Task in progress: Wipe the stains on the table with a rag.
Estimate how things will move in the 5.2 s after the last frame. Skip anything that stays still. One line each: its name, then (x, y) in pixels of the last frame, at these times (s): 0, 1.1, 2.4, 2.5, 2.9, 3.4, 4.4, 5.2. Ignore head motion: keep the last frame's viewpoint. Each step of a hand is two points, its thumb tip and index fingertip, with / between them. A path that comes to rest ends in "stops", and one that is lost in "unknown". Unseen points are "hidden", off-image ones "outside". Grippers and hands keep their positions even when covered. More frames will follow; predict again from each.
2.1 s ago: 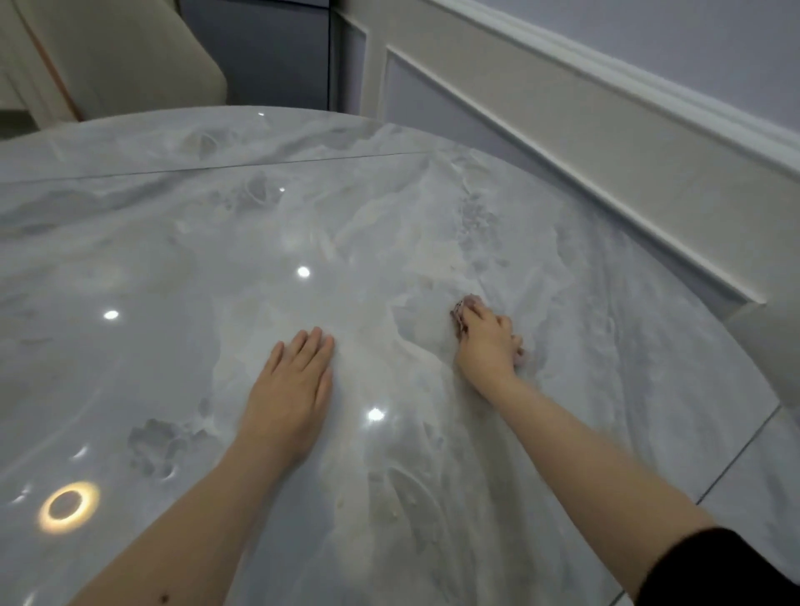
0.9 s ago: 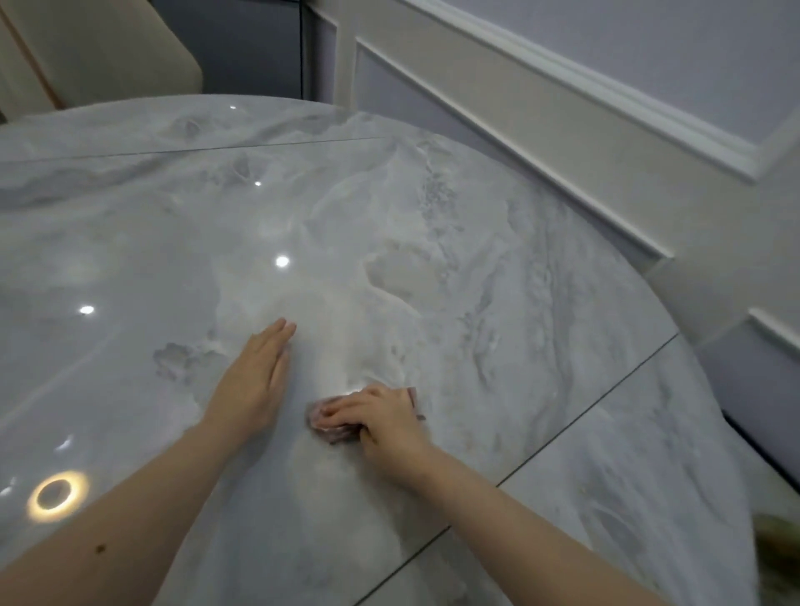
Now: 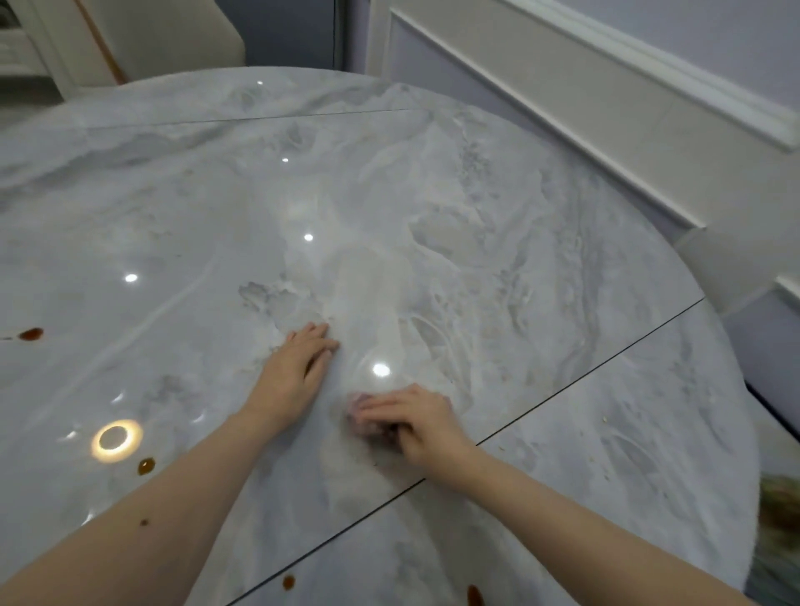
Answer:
pink rag: (381, 416) (490, 404) (561, 473) (626, 447) (667, 459) (624, 448) (584, 297) (481, 463)
left hand: (330, 352)/(336, 346) (369, 404)/(373, 383) (498, 394)/(503, 383) (513, 394)/(518, 382) (532, 404)/(531, 388) (452, 395)/(445, 382) (480, 307)/(471, 297) (424, 421)/(412, 400)
right hand: (405, 425)/(358, 415) (470, 407)/(444, 396) (557, 477)/(513, 440) (629, 454)/(582, 415) (650, 457)/(632, 425) (609, 432)/(600, 408) (577, 289)/(561, 281) (467, 472)/(433, 446)

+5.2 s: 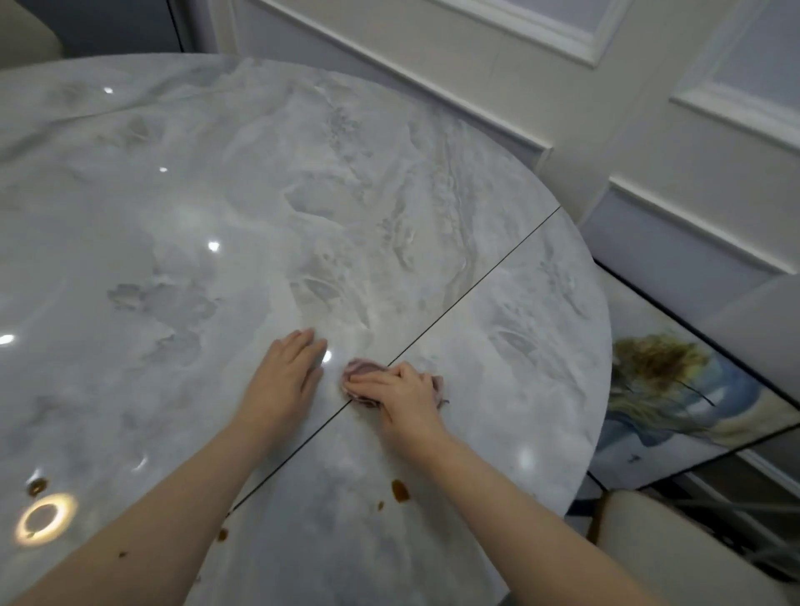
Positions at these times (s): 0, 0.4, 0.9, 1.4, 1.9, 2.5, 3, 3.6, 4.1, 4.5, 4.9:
pink rag: (384, 384) (483, 380) (398, 468) (538, 460) (409, 462) (355, 503) (429, 519) (445, 589) (325, 543) (326, 491) (217, 565)
left hand: (325, 364)/(318, 353) (316, 400)/(316, 360) (315, 401)/(315, 361) (330, 405)/(338, 369) (300, 401)/(305, 375) (286, 424)/(294, 382) (214, 471)/(232, 428) (117, 592)/(125, 528) outside/(6, 593) outside/(18, 559) outside/(22, 557)
right hand: (370, 393)/(342, 385) (471, 383)/(446, 360) (383, 463)/(362, 430) (506, 453)/(500, 422) (401, 470)/(405, 415) (338, 518)/(314, 498) (415, 533)/(403, 475) outside/(423, 530) (303, 560)/(319, 513) (296, 511)/(285, 466) outside/(169, 581)

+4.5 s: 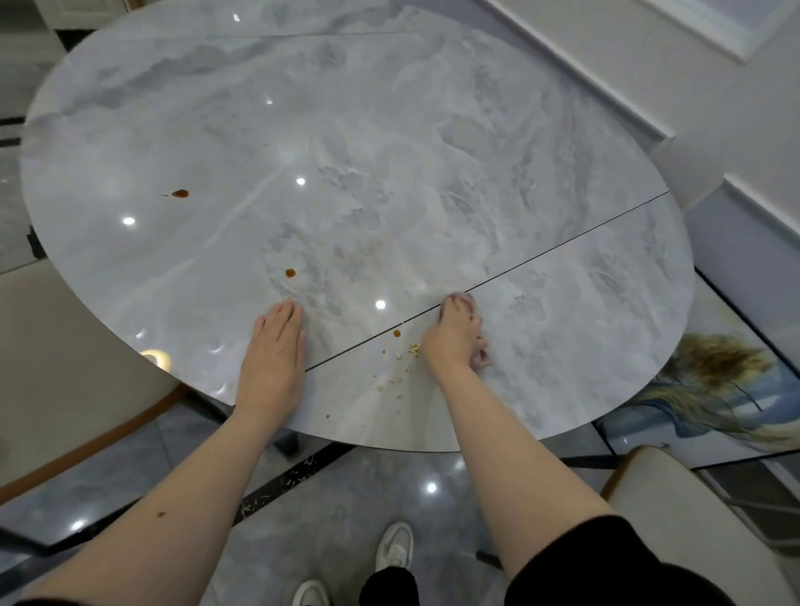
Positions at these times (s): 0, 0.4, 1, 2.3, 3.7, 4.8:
pink rag: (465, 327) (408, 337) (384, 338) (355, 355) (356, 269) (249, 180)
left hand: (299, 329)/(292, 303) (297, 328)/(293, 303) (284, 332)/(282, 306) (248, 351)/(237, 332) (204, 292)/(172, 269) (95, 196)/(84, 185)
right hand: (445, 333)/(437, 307) (403, 358)/(375, 341) (375, 347)/(371, 323) (363, 368)/(326, 366) (357, 244)/(355, 244) (236, 183)/(250, 168)

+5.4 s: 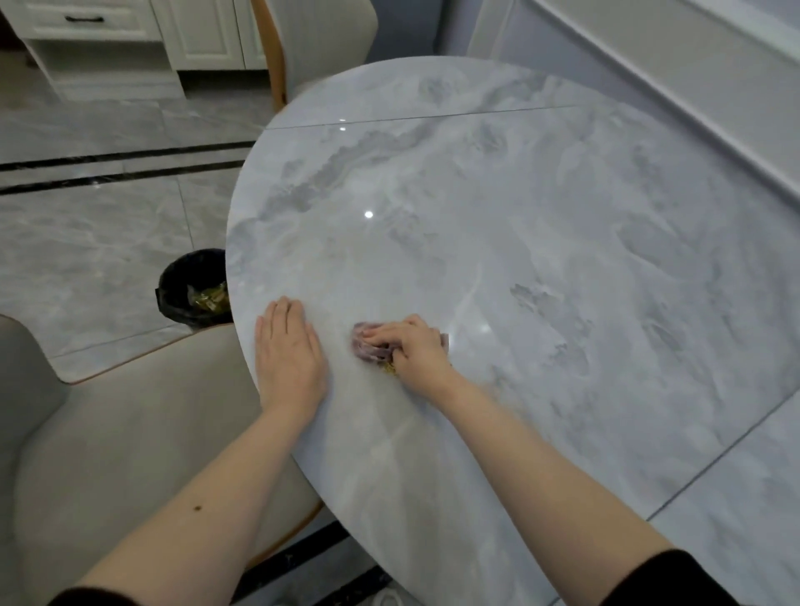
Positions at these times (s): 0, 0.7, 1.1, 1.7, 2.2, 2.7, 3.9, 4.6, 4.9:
pink rag: (390, 342) (406, 364) (442, 331) (430, 393) (403, 403) (371, 359) (350, 280) (342, 286) (319, 246)
left hand: (302, 324)/(292, 307) (308, 337)/(301, 312) (306, 339)/(301, 312) (309, 344)/(302, 312) (292, 346)/(292, 312) (282, 329)/(267, 300) (284, 272)/(264, 245) (273, 273)/(254, 247) (272, 272)/(254, 247)
right hand: (398, 351)/(365, 342) (393, 367)/(391, 338) (442, 335)/(433, 307) (421, 403)/(431, 356) (419, 408)/(384, 389) (366, 371)/(338, 368) (357, 291)/(325, 289) (339, 290)/(317, 295) (312, 255)/(293, 254)

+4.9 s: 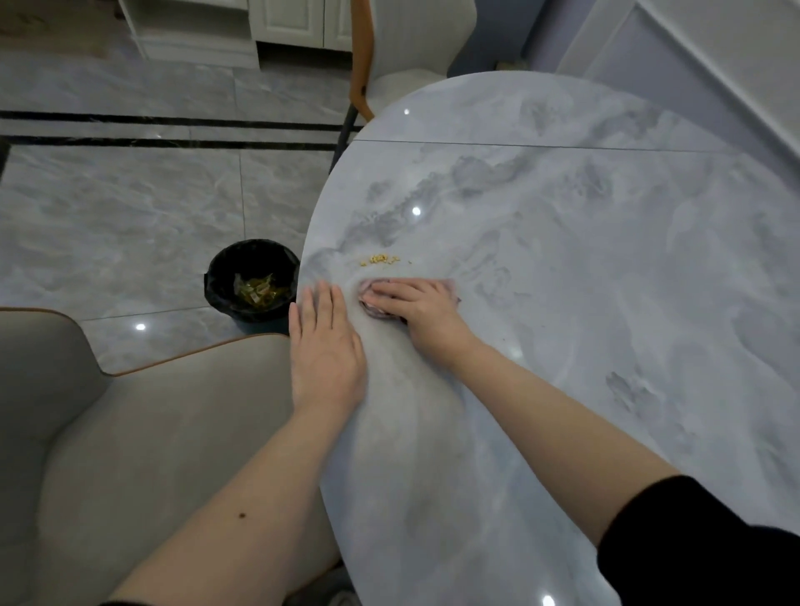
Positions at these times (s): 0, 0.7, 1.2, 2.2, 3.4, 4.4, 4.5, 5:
pink rag: (400, 297) (439, 341) (577, 349) (455, 360) (511, 364) (383, 263) (386, 265) (407, 290)
left hand: (348, 325)/(329, 287) (343, 325)/(328, 288) (344, 330)/(328, 291) (344, 330)/(326, 290) (327, 287)/(313, 254) stops
right hand: (392, 307)/(369, 299) (437, 347)/(410, 338) (579, 340)/(575, 324) (436, 362)/(449, 331) (488, 348)/(517, 344) (393, 277)/(365, 266) (401, 276)/(373, 255) (376, 284)/(398, 268)

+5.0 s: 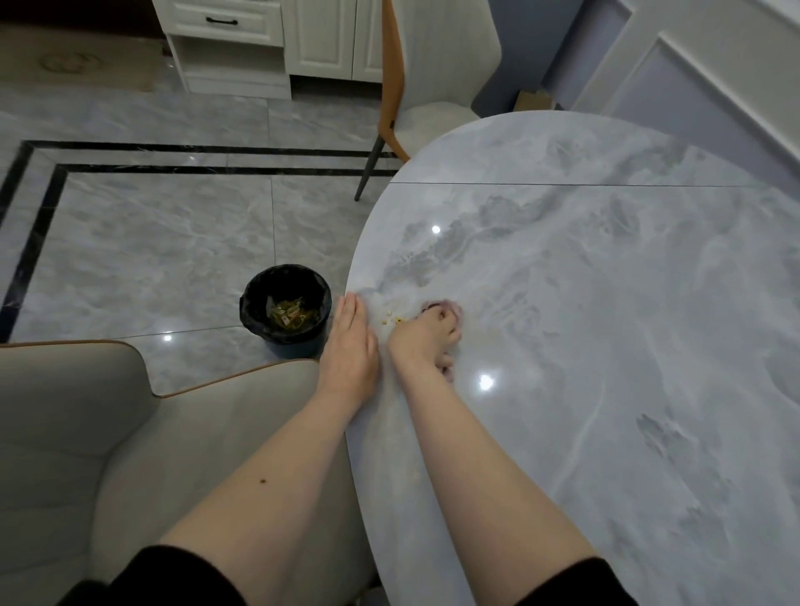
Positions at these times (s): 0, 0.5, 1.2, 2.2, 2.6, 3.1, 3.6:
pink rag: (441, 329) (442, 320) outside outside (134, 167) (264, 244) (280, 288)
left hand: (365, 324)/(352, 293) (354, 332)/(351, 306) outside outside (134, 152)/(127, 148) (259, 231)/(244, 233) (255, 282)/(255, 280)
right hand: (412, 323)/(432, 307) (431, 310)/(429, 299) outside outside (145, 164)/(171, 164) (270, 241)/(286, 243) (287, 287)/(300, 288)

